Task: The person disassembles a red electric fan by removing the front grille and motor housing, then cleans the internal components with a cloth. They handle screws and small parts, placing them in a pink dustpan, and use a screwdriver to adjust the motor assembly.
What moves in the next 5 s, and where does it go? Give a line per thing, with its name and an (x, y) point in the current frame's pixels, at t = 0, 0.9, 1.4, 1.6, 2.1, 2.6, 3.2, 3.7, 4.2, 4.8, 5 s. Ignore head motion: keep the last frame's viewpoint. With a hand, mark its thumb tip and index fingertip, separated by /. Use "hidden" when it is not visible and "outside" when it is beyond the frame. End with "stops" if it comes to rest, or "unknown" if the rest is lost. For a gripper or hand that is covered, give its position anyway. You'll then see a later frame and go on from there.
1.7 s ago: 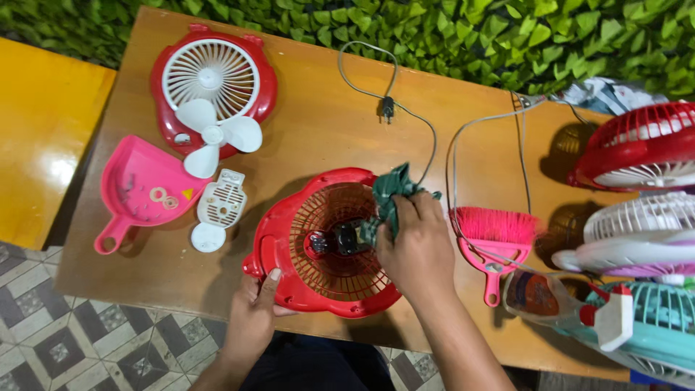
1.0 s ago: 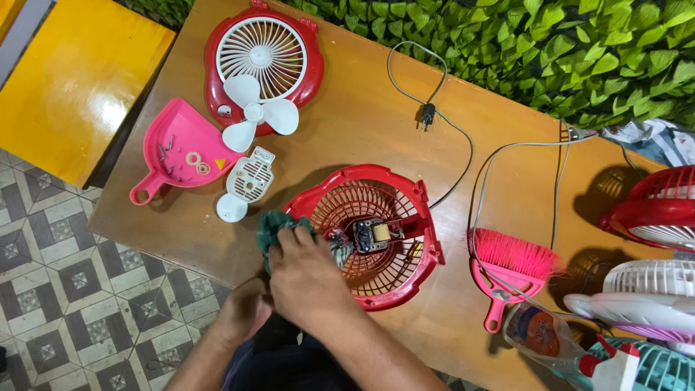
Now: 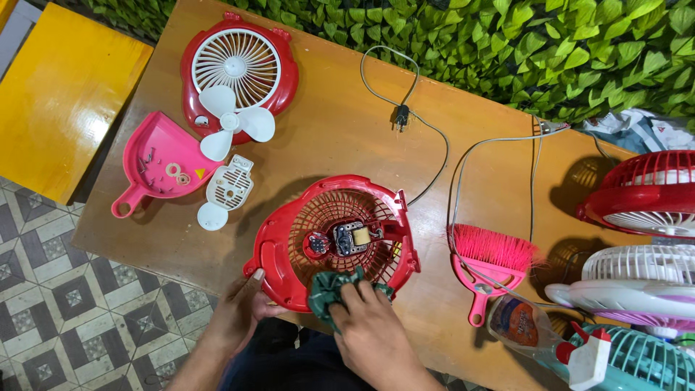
red fan housing with motor: (332, 243) (331, 247) (324, 240) (320, 251) (318, 248) (320, 243) (311, 235) (321, 229) (314, 231) stops
green checked cloth: (337, 293) (317, 275) (303, 241) (328, 188) (380, 198) (423, 256) (378, 275) (323, 273) (349, 269) (406, 193) (393, 194)
left hand: (257, 273)/(278, 267) (263, 285)/(268, 281) (261, 277)/(269, 277) (261, 276)/(268, 269) (259, 271)/(265, 277) (255, 265)/(261, 263) (258, 263)/(260, 263) (273, 273)/(284, 275) (267, 262)/(280, 266) stops
right hand: (340, 335)/(334, 310) (309, 319)/(314, 284) (312, 289)/(307, 252) (333, 216)/(324, 189) (388, 227)/(389, 212) (431, 277)/(439, 250) (383, 315)/(396, 279) (326, 319)/(315, 297) (373, 305)/(362, 277) (394, 225)/(402, 201) (386, 221)/(397, 208)

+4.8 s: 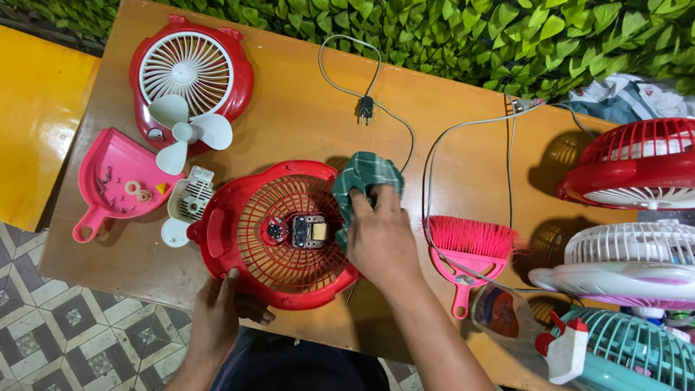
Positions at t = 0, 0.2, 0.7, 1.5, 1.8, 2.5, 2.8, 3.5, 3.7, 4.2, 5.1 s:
red fan housing with motor: (279, 234) (281, 234) (282, 234) (303, 234) (295, 237) (291, 236) (290, 231) (292, 222) stops
green checked cloth: (365, 187) (357, 189) (360, 186) (196, 235) (231, 199) (392, 195) (418, 254) (412, 276) stops
white slotted motor cover: (188, 204) (188, 204) (188, 204) (188, 204) (188, 204) (188, 204) (188, 204) (188, 204) (188, 204) (171, 208) (170, 209)
left hand: (233, 270)/(245, 269) (232, 269)/(245, 271) (233, 267)/(248, 271) (243, 290)/(247, 283) (242, 283)/(256, 288) (241, 279)/(251, 277) (242, 269)/(256, 268) (177, 265)/(151, 248) (192, 261)/(161, 231) (184, 255)/(168, 234) (188, 259)/(164, 237)
right hand: (355, 222)/(361, 195) (351, 217)/(361, 203) (353, 217)/(354, 197) (204, 259)/(194, 234) (238, 223)/(230, 201) (386, 210)/(397, 185) (408, 278)/(429, 249) (341, 312)/(346, 298) (342, 298)/(354, 282) (358, 292)/(365, 283) (357, 294)/(364, 288)

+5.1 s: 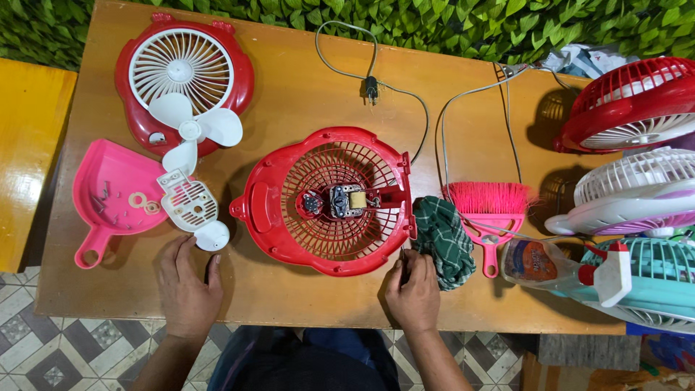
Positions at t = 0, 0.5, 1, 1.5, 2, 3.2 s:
white slotted motor cover: (192, 207) (190, 207) (190, 214) (227, 248) (198, 265) (344, 198)
left hand: (217, 259)/(192, 237) (218, 258)/(207, 233) (219, 261)/(211, 240) (240, 274)/(226, 248) (179, 288)/(196, 287) (201, 255)/(215, 256)
right hand: (401, 262)/(407, 254) (401, 265)/(408, 256) (401, 265)/(409, 255) (401, 265)/(409, 257) (404, 272)/(414, 260) (357, 228)/(373, 173)

